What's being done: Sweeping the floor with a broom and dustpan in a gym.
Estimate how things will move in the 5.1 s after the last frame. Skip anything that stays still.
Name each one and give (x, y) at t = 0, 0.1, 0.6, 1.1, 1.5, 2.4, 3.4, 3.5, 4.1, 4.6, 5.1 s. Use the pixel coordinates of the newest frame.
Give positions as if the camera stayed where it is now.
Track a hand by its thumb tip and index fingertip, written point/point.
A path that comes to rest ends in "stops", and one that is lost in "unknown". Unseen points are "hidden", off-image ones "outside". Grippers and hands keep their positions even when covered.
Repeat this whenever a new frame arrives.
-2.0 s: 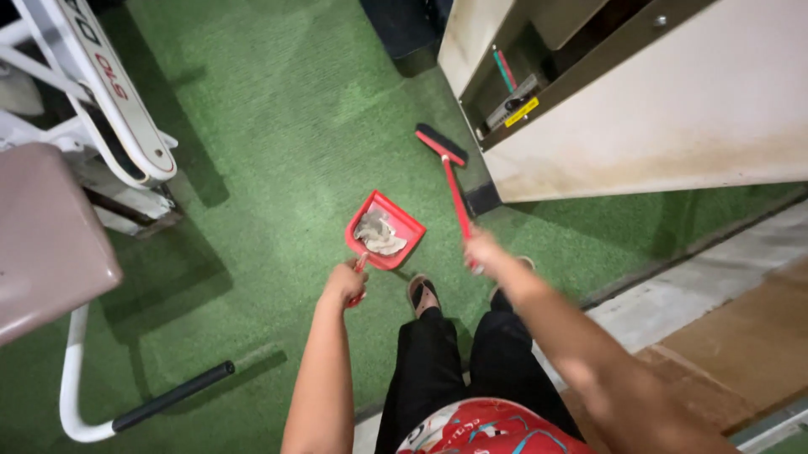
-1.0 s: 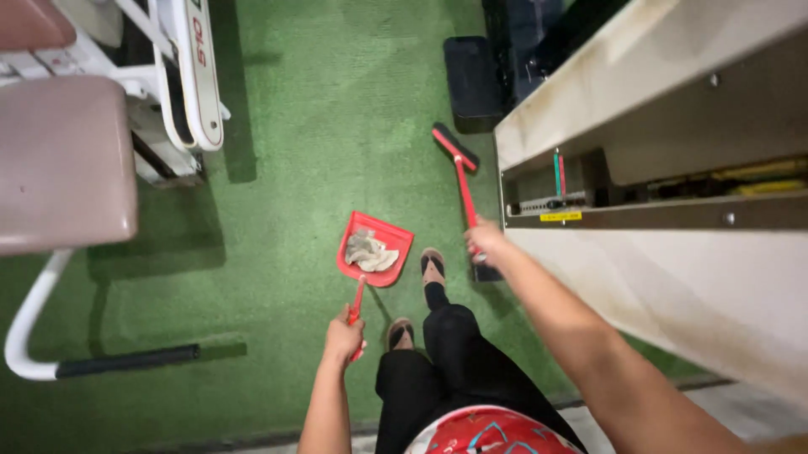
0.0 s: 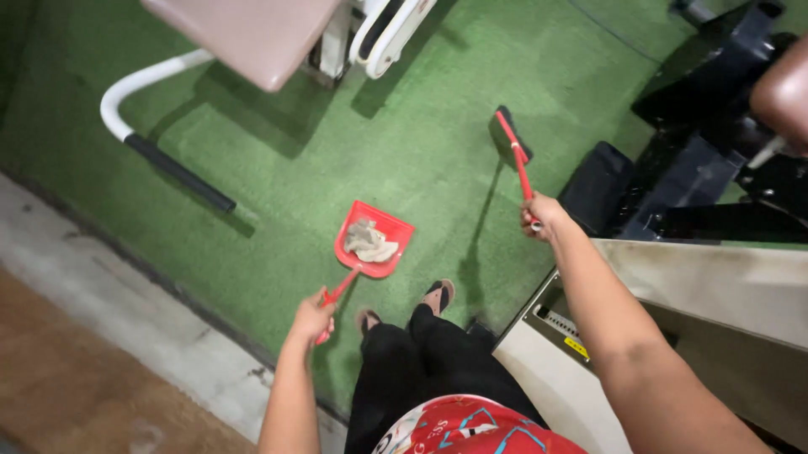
red broom with black bristles: (521, 170) (503, 175) (379, 266) (456, 209) (348, 278) (432, 87) (414, 63) (412, 65) (312, 122) (392, 81) (221, 101)
red long-handled dustpan with debris: (372, 242) (361, 243) (336, 247) (323, 251) (315, 251) (286, 167) (272, 115) (274, 118) (260, 122) (215, 90) (220, 89)
left hand: (335, 306)/(324, 287) (332, 297)/(321, 277) (329, 287)/(323, 280) (318, 295)/(314, 273) (296, 292)/(291, 272) (270, 209)/(271, 199) (252, 162)/(254, 141) (254, 163)/(255, 146) (215, 157)/(218, 144) (178, 118)/(187, 110) (177, 116)/(185, 116)
right hand: (520, 203)/(523, 201) (503, 211)/(502, 209) (434, 320)/(426, 293) (457, 246)/(457, 249) (369, 334)/(381, 305) (443, 116)/(448, 116) (425, 105)/(428, 114) (410, 115)/(413, 110) (335, 173)/(348, 163) (384, 116)/(386, 116) (225, 156)/(243, 139)

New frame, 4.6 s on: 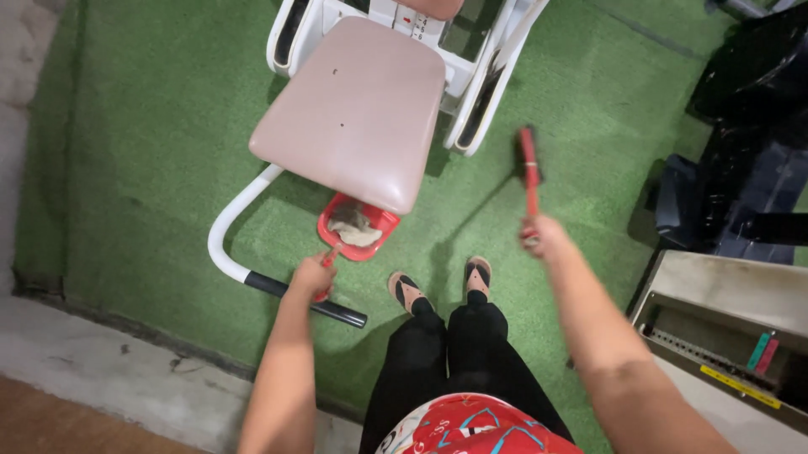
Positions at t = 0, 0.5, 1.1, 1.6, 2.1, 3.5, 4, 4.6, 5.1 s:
red broom with black bristles: (532, 183) (398, 259) (586, 181) (595, 159) (625, 168) (715, 241) (661, 168) (687, 156) (699, 96)
red long-handled dustpan with debris: (355, 228) (360, 227) (449, 209) (519, 161) (538, 157) (660, 107) (666, 91) (658, 84) (678, 47)
left hand: (332, 270)/(331, 255) (331, 269)/(332, 262) (407, 263)/(397, 244) (493, 222)/(479, 202) (524, 205)/(506, 188) (639, 124)/(635, 121) (642, 114)/(637, 112) (637, 107)/(629, 108) (650, 66)/(644, 57)
right hand: (528, 217)/(533, 219) (432, 322)/(425, 289) (607, 223)/(601, 216) (595, 222)/(592, 226) (698, 219)/(674, 207) (718, 280)/(725, 281) (644, 195)/(639, 196) (659, 190)/(655, 190) (693, 157)/(695, 151)

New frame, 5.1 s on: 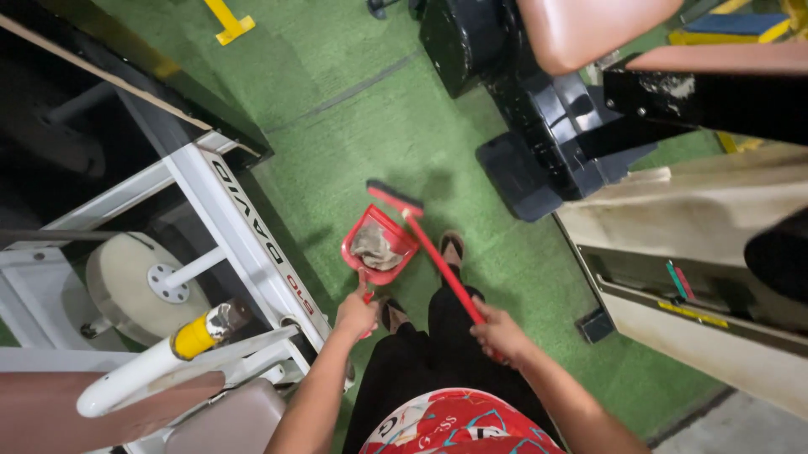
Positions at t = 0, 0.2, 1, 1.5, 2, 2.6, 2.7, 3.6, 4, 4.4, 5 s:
red broom with black bristles: (432, 253) (452, 178) (453, 170) (451, 86) (439, 160) (400, 120) (399, 148) (336, 152) (357, 200) (303, 94) (355, 193)
red long-handled dustpan with debris: (377, 248) (379, 222) (400, 164) (391, 170) (385, 168) (362, 176) (359, 178) (310, 216) (309, 222) (310, 241) (311, 237)
left hand: (375, 305)/(366, 279) (376, 281)/(364, 259) (404, 204)/(397, 190) (402, 217)/(384, 208) (390, 218)/(373, 212) (382, 213)/(366, 206) (384, 214)/(368, 208) (341, 258)/(329, 254) (344, 272)/(327, 268) (352, 287)/(333, 287) (344, 280)/(338, 277)
right hand: (474, 332)/(474, 296) (488, 255)/(489, 226) (511, 195)/(495, 184) (482, 132)/(475, 114) (505, 188)/(488, 172) (446, 163)/(433, 151) (455, 197)/(445, 188) (393, 198)/(395, 200) (424, 207)/(409, 193) (351, 121)/(347, 119) (415, 159)/(398, 160)

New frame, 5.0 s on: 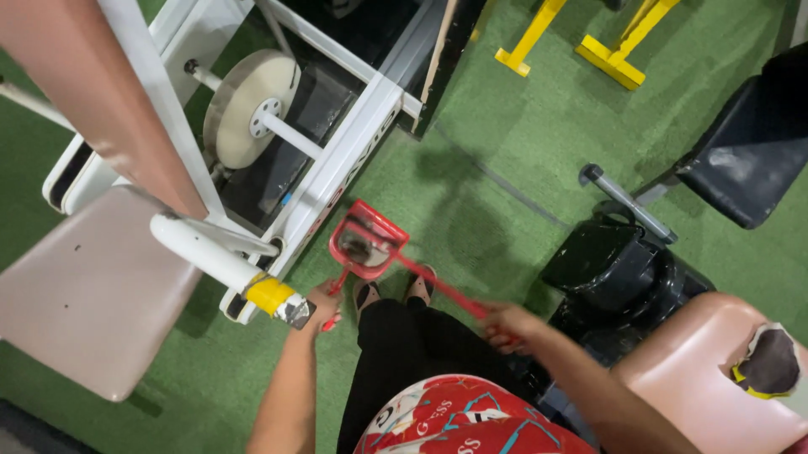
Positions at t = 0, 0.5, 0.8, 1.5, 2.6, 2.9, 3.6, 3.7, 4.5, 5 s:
red broom with black bristles: (427, 276) (486, 183) (392, 274) (386, 211) (394, 259) (334, 316) (488, 258) (528, 235) (497, 287) (608, 234)
red long-handled dustpan with debris: (366, 243) (345, 260) (343, 261) (304, 306) (291, 311) (291, 314) (365, 283) (390, 268) (454, 237) (560, 173)
left hand: (341, 295)/(341, 284) (319, 320)/(318, 317) (327, 311)/(323, 306) (275, 385)/(266, 368) (256, 373)/(248, 357) (255, 376)/(247, 359) (322, 344)/(318, 322) (348, 326)/(342, 305) (415, 280)/(405, 258) (503, 197)/(498, 173)
right hand: (483, 325)/(473, 301) (486, 227)/(488, 217) (425, 329)/(421, 324) (405, 267)/(406, 238) (390, 308)/(390, 290) (345, 395)/(353, 358) (516, 317)/(511, 296) (531, 287)/(534, 270) (525, 366)/(522, 328) (602, 313)/(602, 291)

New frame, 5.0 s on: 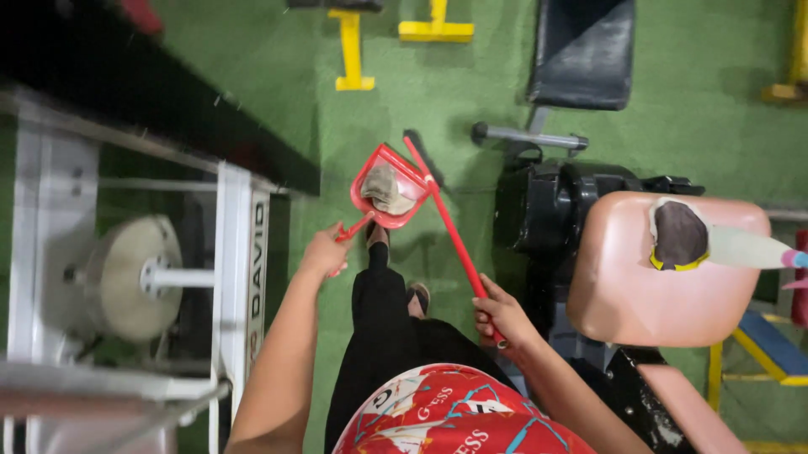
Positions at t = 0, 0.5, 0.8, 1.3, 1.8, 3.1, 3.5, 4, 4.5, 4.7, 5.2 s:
red broom with black bristles: (448, 224) (483, 160) (440, 158) (464, 127) (403, 121) (512, 34) (498, 58) (525, 25) (507, 33) (539, 2) (442, 72)
red long-handled dustpan with debris: (389, 190) (380, 109) (372, 90) (369, 83) (372, 81) (451, 32) (460, 22) (456, 36) (447, 41) (432, 47) (392, 62)
left hand: (349, 243)/(340, 221) (348, 129)/(353, 126) (349, 97)/(353, 103) (344, 102)/(344, 96) (334, 103)/(350, 93) (429, 55)/(430, 46) (437, 50)/(438, 38) (427, 64)/(428, 66) (416, 79)/(413, 71) (396, 106)/(386, 92) (386, 111)/(378, 106)
right hand: (475, 300)/(478, 273) (477, 211)/(484, 204) (413, 207)/(415, 204) (468, 180)/(470, 175) (414, 167)/(417, 159) (533, 96)/(535, 83) (501, 98)/(500, 102) (524, 87)/(531, 76) (541, 78)/(534, 76) (546, 53)/(547, 44) (467, 113)/(464, 102)

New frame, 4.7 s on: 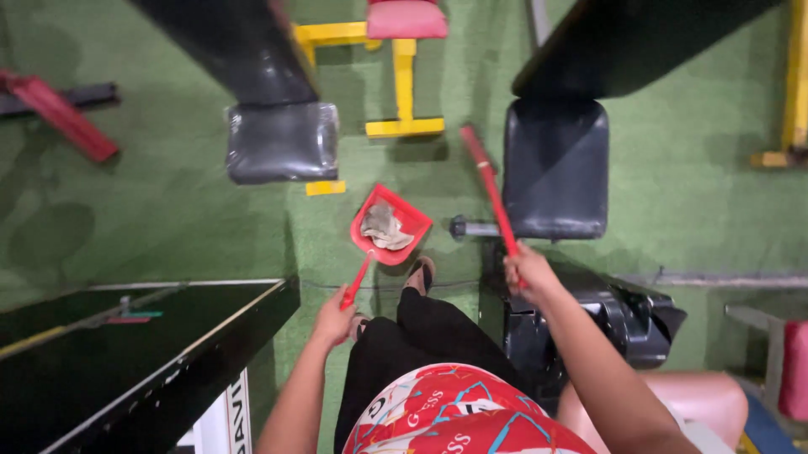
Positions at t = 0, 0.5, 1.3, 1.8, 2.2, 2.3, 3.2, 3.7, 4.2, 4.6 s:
red broom with black bristles: (495, 199) (399, 263) (371, 272) (327, 325) (260, 254) (247, 232) (306, 241) (248, 228) (282, 239) (146, 204)
red long-handled dustpan with debris: (389, 228) (347, 253) (326, 295) (317, 302) (303, 301) (301, 298) (296, 284) (293, 282) (272, 275) (180, 242)
left hand: (353, 306)/(343, 283) (343, 315)/(336, 301) (334, 347)/(328, 326) (333, 365)/(318, 357) (341, 355)/(330, 348) (347, 345)/(329, 346) (347, 304)/(342, 307) (345, 303)/(338, 307) (331, 306)/(320, 309) (251, 289)/(240, 294)
right hand: (503, 263)/(506, 240) (426, 317)/(424, 293) (407, 315)/(399, 297) (407, 376)/(390, 334) (330, 266)/(315, 257) (311, 231)/(300, 226) (345, 191)/(328, 193) (313, 221)/(302, 214) (358, 206)/(331, 202) (238, 202)/(221, 183)

